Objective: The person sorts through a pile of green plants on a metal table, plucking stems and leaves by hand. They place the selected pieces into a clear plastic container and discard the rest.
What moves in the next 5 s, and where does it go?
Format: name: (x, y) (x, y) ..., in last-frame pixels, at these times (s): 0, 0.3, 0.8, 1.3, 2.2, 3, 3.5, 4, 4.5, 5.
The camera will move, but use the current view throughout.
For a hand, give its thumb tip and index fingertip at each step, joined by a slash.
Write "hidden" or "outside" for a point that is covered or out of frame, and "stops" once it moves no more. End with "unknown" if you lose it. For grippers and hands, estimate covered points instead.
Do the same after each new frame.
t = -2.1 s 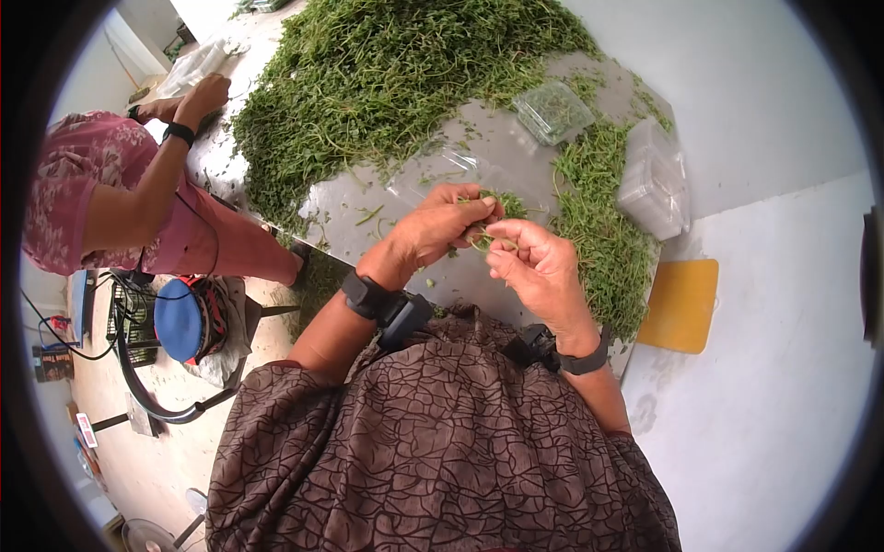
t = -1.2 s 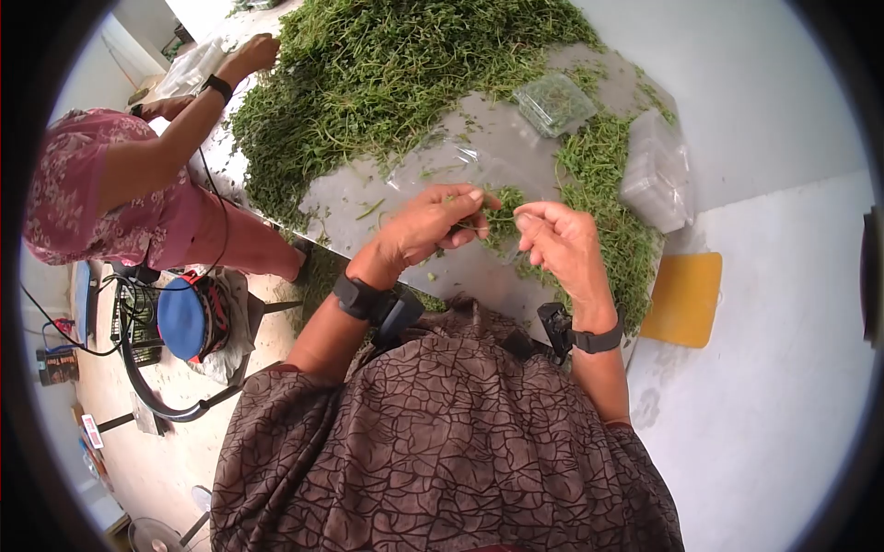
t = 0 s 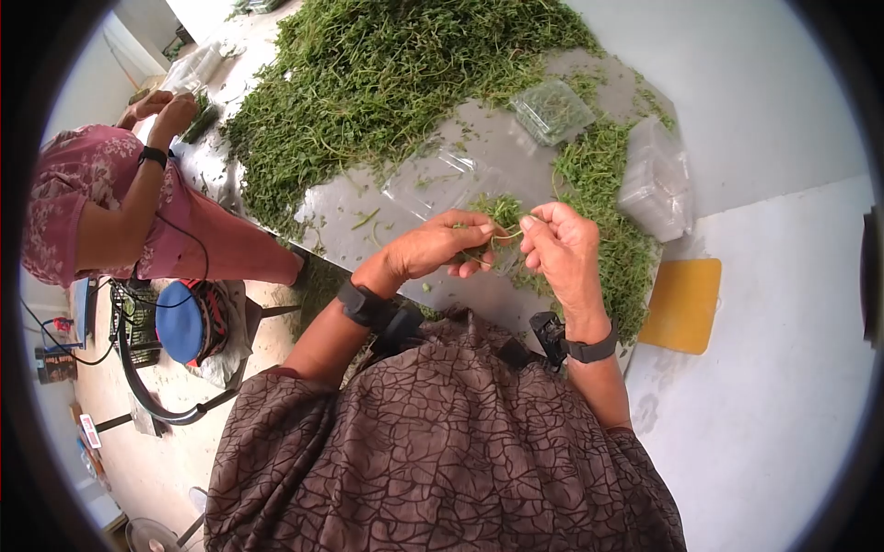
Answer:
small bunch of green sprigs: (483, 241) (464, 234) (456, 228) hidden hidden hidden hidden hidden hidden hidden
small bunch of green sprigs: hidden hidden hidden hidden hidden (642, 252) (537, 246) (519, 246) (572, 257) (498, 236)
left hand: (494, 225)/(508, 239) (465, 220)/(475, 241) (451, 205)/(464, 224) (511, 230)/(510, 197) (480, 247)/(487, 231) (491, 225)/(503, 231) (538, 256)/(550, 255) (524, 246)/(532, 246) (574, 257)/(577, 269) (497, 232)/(503, 246)
right hand: (527, 219)/(524, 224) (556, 203)/(551, 206) (527, 216)/(527, 216) (590, 246)/(580, 248) (596, 311)/(592, 292) (637, 252)/(630, 258) (603, 255)/(607, 244) (619, 254)/(621, 255) (594, 267)/(587, 254) (592, 308)/(592, 309)

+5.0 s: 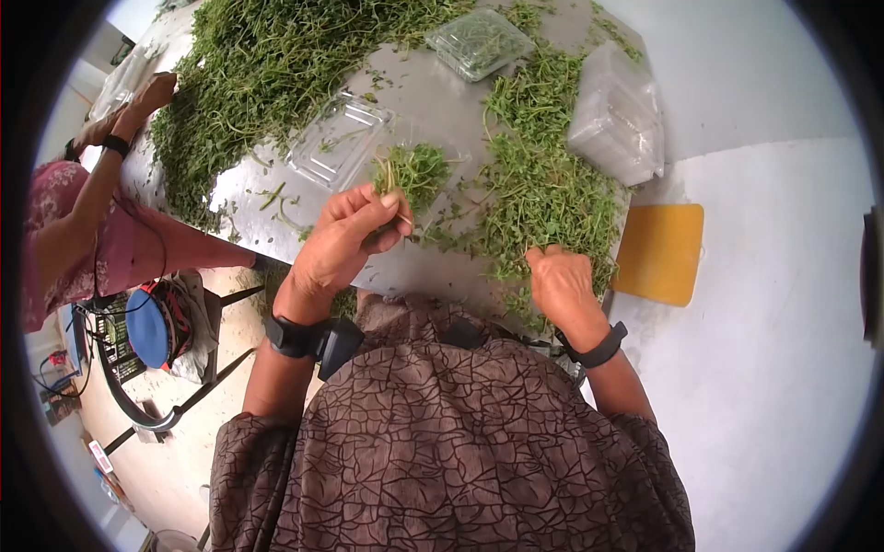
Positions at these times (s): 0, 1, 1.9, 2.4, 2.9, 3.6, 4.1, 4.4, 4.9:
small bunch of green sprigs: (391, 197) (487, 227) (366, 205) (348, 216) (469, 236) (426, 248) (408, 244) (368, 229) (354, 229)
left hand: (389, 193)/(400, 209) (498, 237)/(509, 237) (355, 192)/(376, 228) (343, 199)/(360, 222) (484, 241)/(491, 234) (445, 258)/(448, 267) (427, 247)/(433, 259) (381, 229)/(391, 240) (367, 225)/(379, 240)
right hand: (541, 269)/(541, 270) (500, 231)/(494, 231) (497, 249)/(501, 236) (519, 238)/(525, 238) (483, 244)/(476, 241) (492, 236)/(482, 220) (503, 230)/(493, 216) (495, 209)/(484, 184) (496, 211)/(487, 203)

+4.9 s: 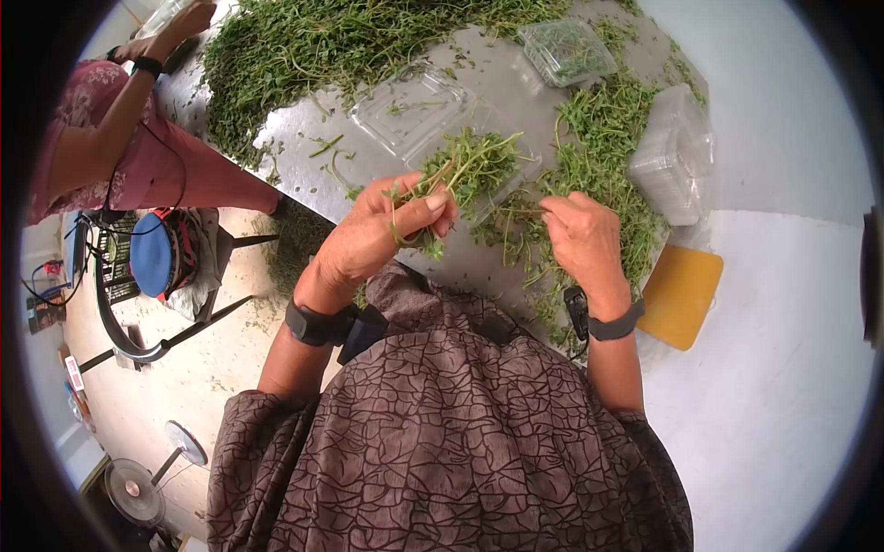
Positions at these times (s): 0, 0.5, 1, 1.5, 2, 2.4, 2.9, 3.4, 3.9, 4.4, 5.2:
small bunch of green sprigs: (427, 200) (491, 210) (499, 228) (364, 151) (346, 154) (349, 161) (349, 173) (353, 182) (349, 179) (355, 175) (358, 170)
left hand: (444, 200)/(448, 218) (501, 223)/(485, 218) (506, 250)/(485, 252) (392, 153)/(392, 175) (365, 155)/(371, 167) (364, 166)/(369, 169) (365, 178)/(368, 180) (367, 186)/(371, 182) (366, 184)/(373, 178) (368, 178)/(374, 171) (373, 179)/(380, 167)
right hand: (557, 218)/(551, 209) (555, 243)/(549, 232) (542, 232)/(540, 223) (563, 137)/(544, 131) (557, 227)/(551, 226) (553, 285)/(549, 290) (550, 292)/(544, 294) stops

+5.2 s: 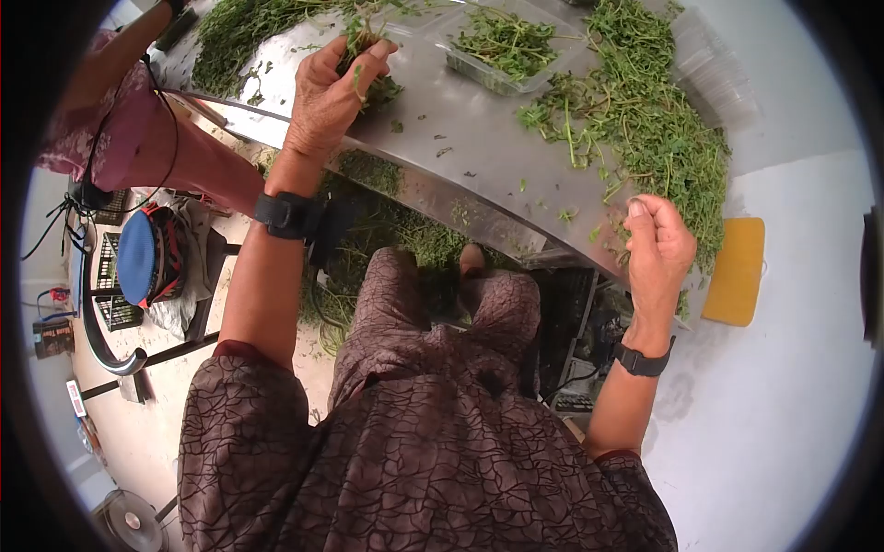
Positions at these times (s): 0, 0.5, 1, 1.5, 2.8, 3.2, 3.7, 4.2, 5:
smaller pile of loose green stems: (646, 117) (646, 117) (646, 117) (646, 117) (646, 117) (636, 112) (633, 115) (655, 129) (665, 137)
left hand: (382, 54)/(390, 52) (371, 46)/(376, 53) (366, 46)/(373, 54) (373, 47)/(380, 54) (373, 54)/(370, 64) (373, 57)/(376, 58) (374, 50)/(378, 57) (373, 48)/(380, 52) (375, 45)/(383, 44)
right hand: (634, 206)/(629, 204) (631, 216)/(636, 209) (633, 214)/(639, 209) (631, 215)/(636, 208) (627, 15)/(658, 2) (600, 14)/(637, 9) (650, 58)/(641, 36) (706, 183)/(713, 129) (722, 236)/(732, 211)

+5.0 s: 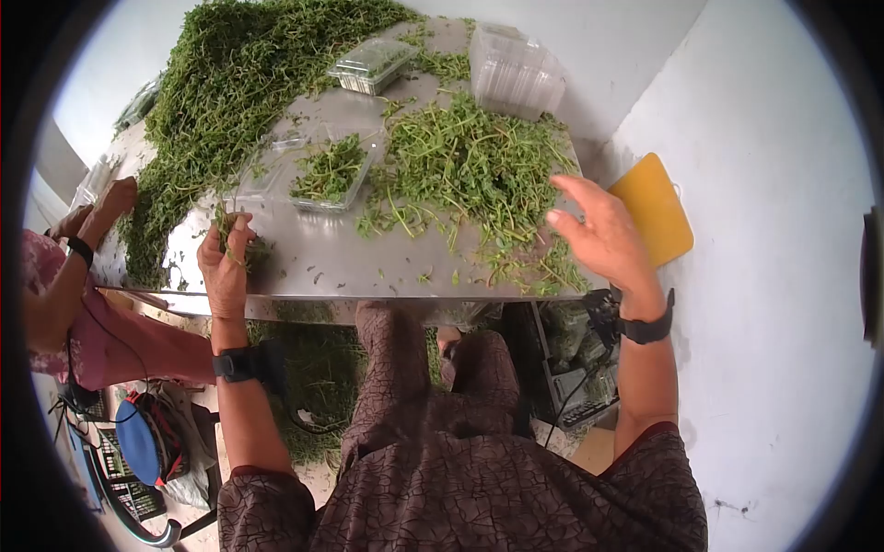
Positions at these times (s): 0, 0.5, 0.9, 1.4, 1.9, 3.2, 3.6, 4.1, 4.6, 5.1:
small bunch of green sprigs: (228, 229) (230, 228) (231, 227) (236, 223) (234, 224) (235, 221) (246, 206) (292, 215) (279, 269) (400, 359)
left hand: (240, 221)/(247, 215) (240, 222)/(249, 217) (242, 222)/(249, 218) (246, 218)/(254, 222) (240, 220)/(252, 223) (248, 217)/(254, 219) (257, 203)/(264, 200) (298, 224)/(295, 218) (292, 265)/(310, 256) (420, 380)/(434, 374)
right hand: (556, 209)/(558, 182) (560, 244)/(555, 224) (562, 182)/(566, 156) (536, 246)/(533, 196) (500, 288)/(500, 252) (511, 280)/(505, 248) (512, 281)/(506, 249) unknown

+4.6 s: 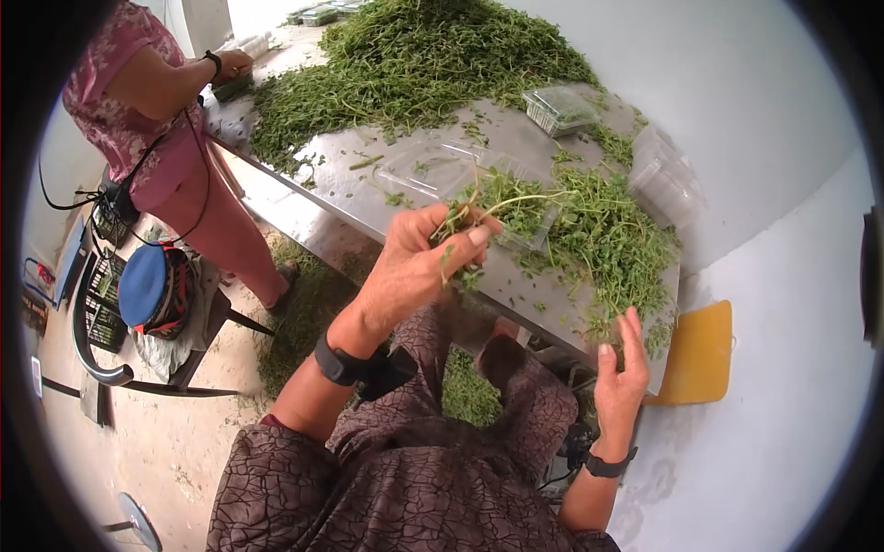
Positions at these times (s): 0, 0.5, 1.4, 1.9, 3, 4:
small bunch of green sprigs: (463, 228) (519, 356) (512, 395) (513, 389) (483, 354) (442, 273)
left hand: (482, 231)/(492, 234) (532, 379)/(536, 382) (520, 416)/(509, 423) (519, 407)/(512, 419) (498, 369)/(499, 378) (468, 285)/(471, 293)
right hand: (607, 350)/(618, 320) (543, 386)/(550, 353) (544, 409)/(542, 390) (546, 401)/(542, 393) (536, 385)/(532, 368) (607, 247)/(594, 248)

